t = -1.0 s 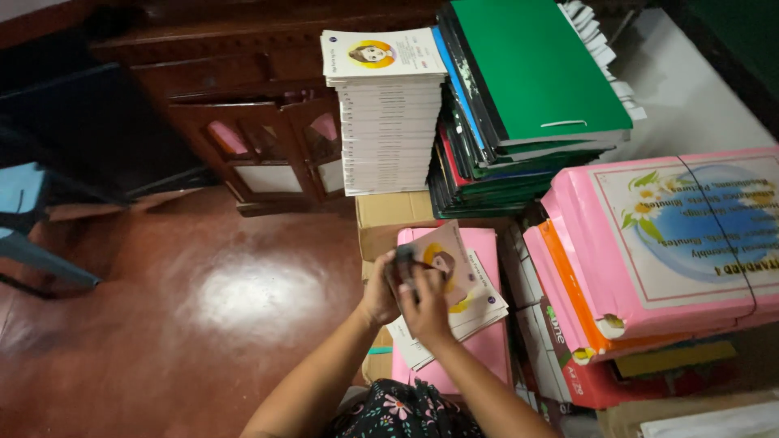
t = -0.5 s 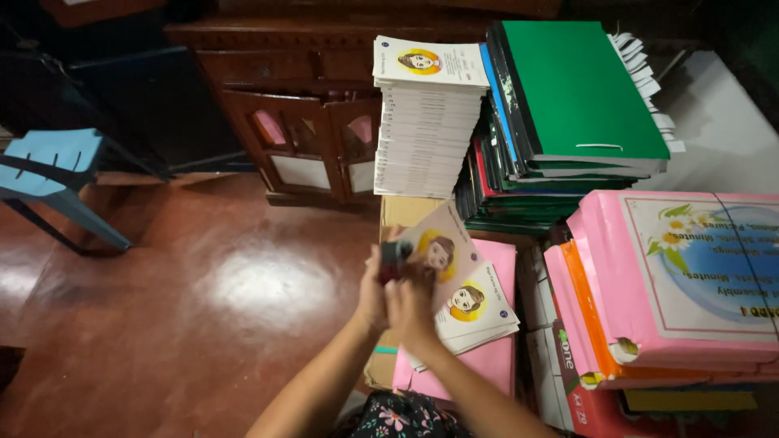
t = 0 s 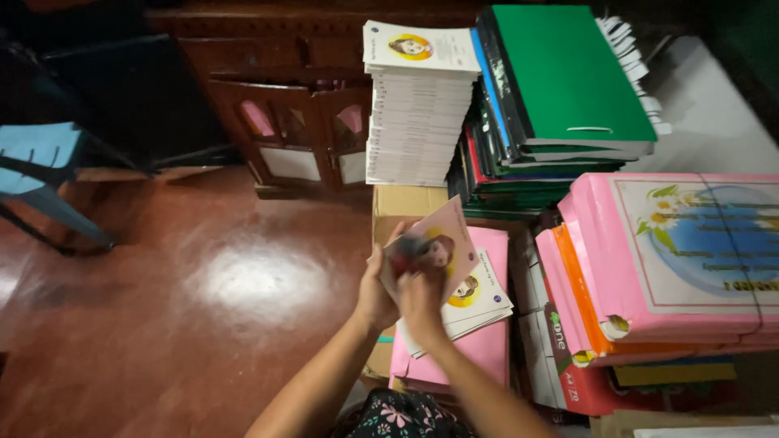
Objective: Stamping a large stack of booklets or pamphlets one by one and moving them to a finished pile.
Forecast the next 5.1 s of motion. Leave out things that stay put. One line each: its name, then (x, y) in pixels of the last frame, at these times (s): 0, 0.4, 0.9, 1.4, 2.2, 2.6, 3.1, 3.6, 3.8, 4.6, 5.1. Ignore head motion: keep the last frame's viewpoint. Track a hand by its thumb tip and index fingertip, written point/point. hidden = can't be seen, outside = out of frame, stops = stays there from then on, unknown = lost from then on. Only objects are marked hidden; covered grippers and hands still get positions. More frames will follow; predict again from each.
white booklet with girl's face on cover: (431, 252) (416, 281) (385, 259) (355, 248) (393, 270) (395, 252) (405, 257) (401, 229) (397, 228) (429, 255) (355, 223)
dark red plaid cloth: (409, 254) (477, 233) (484, 254) (434, 268) (422, 209) (395, 233) (404, 245) (457, 274) (454, 295) stops
left hand: (374, 243)/(398, 222) (362, 247)/(394, 233) (317, 238)/(340, 249) (296, 256)/(329, 230) (370, 245)/(399, 252) (358, 237)/(388, 244) (363, 242)/(391, 250) (385, 254)/(393, 246) (384, 265)/(410, 263) (378, 262)/(371, 236) (360, 259)/(343, 253)
right hand: (400, 272)/(402, 281) (463, 242)/(464, 241) (434, 265)/(445, 260) (430, 292)/(416, 262) (409, 214)/(423, 206) (367, 239)/(388, 206) (377, 250)/(396, 224) (453, 269)/(464, 252) (488, 231)/(464, 231) (470, 227)/(464, 204) (435, 276)/(424, 251)

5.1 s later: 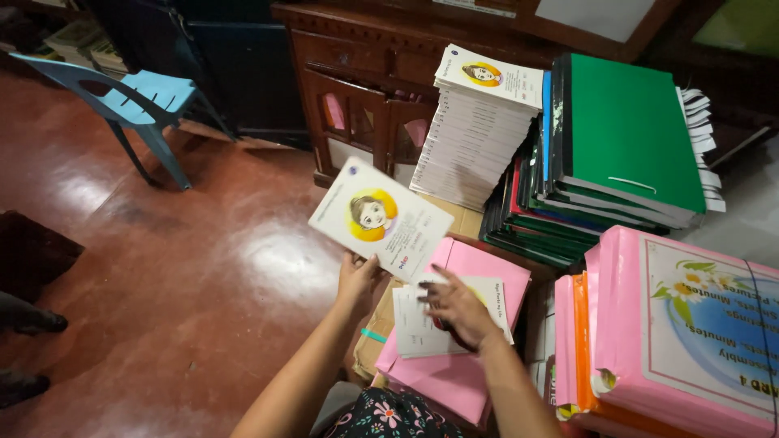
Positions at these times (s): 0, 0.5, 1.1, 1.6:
white booklet with girl's face on cover: (381, 220) (423, 199) (482, 135) (500, 97)
left hand: (375, 254)/(362, 244) (414, 234)/(406, 228) (423, 153)/(419, 128) (439, 119)/(437, 88)
right hand: (437, 289)/(435, 263) (468, 250)/(469, 238) (525, 186)/(534, 174) (536, 150)/(547, 140)

